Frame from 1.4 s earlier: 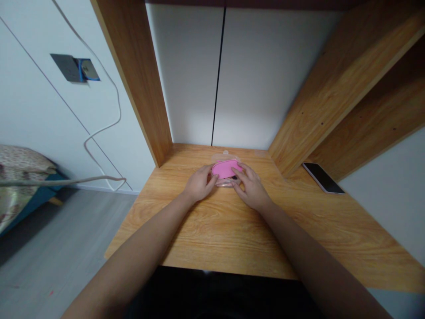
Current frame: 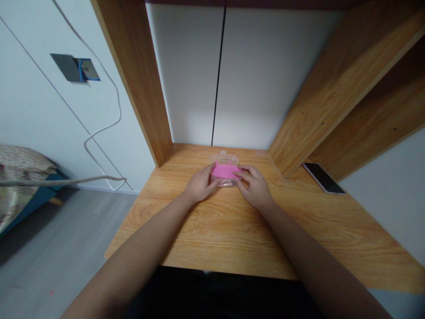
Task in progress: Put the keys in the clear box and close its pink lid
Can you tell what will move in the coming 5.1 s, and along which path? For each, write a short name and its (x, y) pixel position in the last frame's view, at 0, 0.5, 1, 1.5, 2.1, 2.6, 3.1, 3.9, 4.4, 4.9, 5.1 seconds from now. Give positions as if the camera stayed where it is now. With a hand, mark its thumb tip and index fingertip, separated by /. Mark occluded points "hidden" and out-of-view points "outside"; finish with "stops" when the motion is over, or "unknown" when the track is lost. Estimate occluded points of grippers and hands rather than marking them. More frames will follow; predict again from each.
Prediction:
left hand: (221, 180)/(217, 164) (221, 179)/(218, 164) (220, 179)/(218, 165) (220, 179)/(218, 166) (220, 179)/(220, 168) (218, 177)/(220, 168) (218, 177)/(219, 166) (219, 177)/(221, 169) stops

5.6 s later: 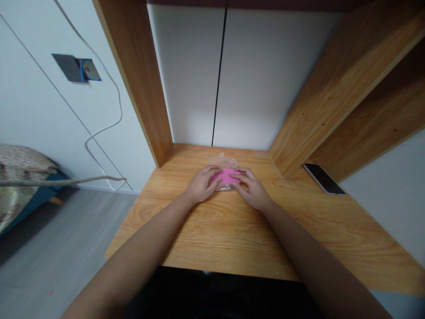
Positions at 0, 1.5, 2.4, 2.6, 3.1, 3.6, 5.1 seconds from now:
clear plastic box: (225, 175) (224, 176) (219, 170) stops
pink oval lid: (226, 177) (226, 176) (221, 169) stops
small dark ring: hidden hidden (250, 188) (250, 188) (251, 188) (246, 189) (237, 189)
left hand: (221, 179)/(224, 172) (222, 181)/(224, 169) (222, 178)/(219, 162) stops
right hand: (234, 184)/(229, 176) (231, 187)/(227, 170) (258, 168)/(253, 162) (262, 167)/(256, 163) (264, 166)/(257, 165) (258, 169)/(249, 169) (238, 186)/(233, 186)

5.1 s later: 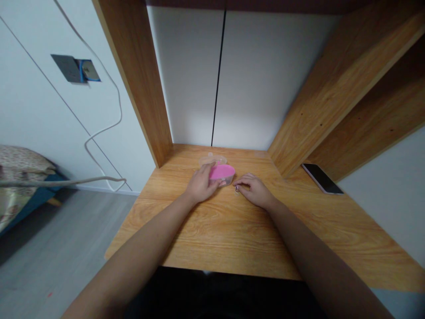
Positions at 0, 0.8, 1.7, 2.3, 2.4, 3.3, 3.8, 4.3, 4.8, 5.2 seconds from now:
right hand: (237, 186)/(233, 186) (236, 186)/(233, 188) (238, 187)/(238, 190) (239, 189)/(240, 190) (239, 189)/(239, 190) (241, 185)/(239, 186) (243, 181)/(241, 183) stops

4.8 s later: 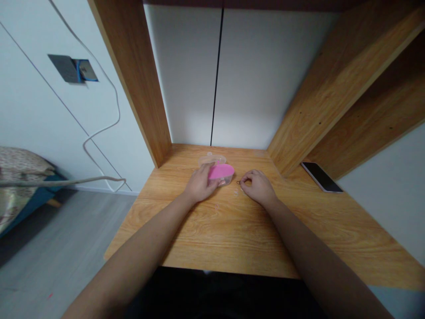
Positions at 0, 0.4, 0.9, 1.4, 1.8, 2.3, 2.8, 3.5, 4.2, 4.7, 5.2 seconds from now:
right hand: (242, 181)/(243, 183) (243, 181)/(242, 182) (241, 182)/(238, 182) (238, 184)/(235, 183) (239, 181)/(239, 182) (238, 181)/(238, 182) (242, 177)/(242, 179) (242, 176)/(238, 182) (244, 186)/(237, 185) (242, 186)/(234, 185) (241, 193)/(232, 191)

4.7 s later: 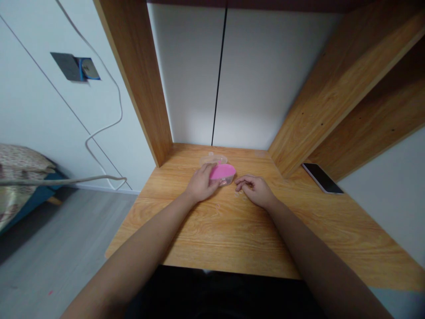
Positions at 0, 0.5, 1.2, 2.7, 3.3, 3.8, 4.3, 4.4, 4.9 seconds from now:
small pale ring: (236, 193) (236, 193) (236, 193) (236, 194) (235, 195) (236, 194) (234, 194) (233, 192) (239, 177)
right hand: (243, 186)/(235, 185) (242, 193)/(233, 191) (249, 198)/(244, 197) (239, 198)/(239, 198) (238, 198)/(237, 198) (239, 197)/(239, 197) (238, 197)/(236, 197) (237, 194)/(236, 194) (241, 179)/(241, 178)

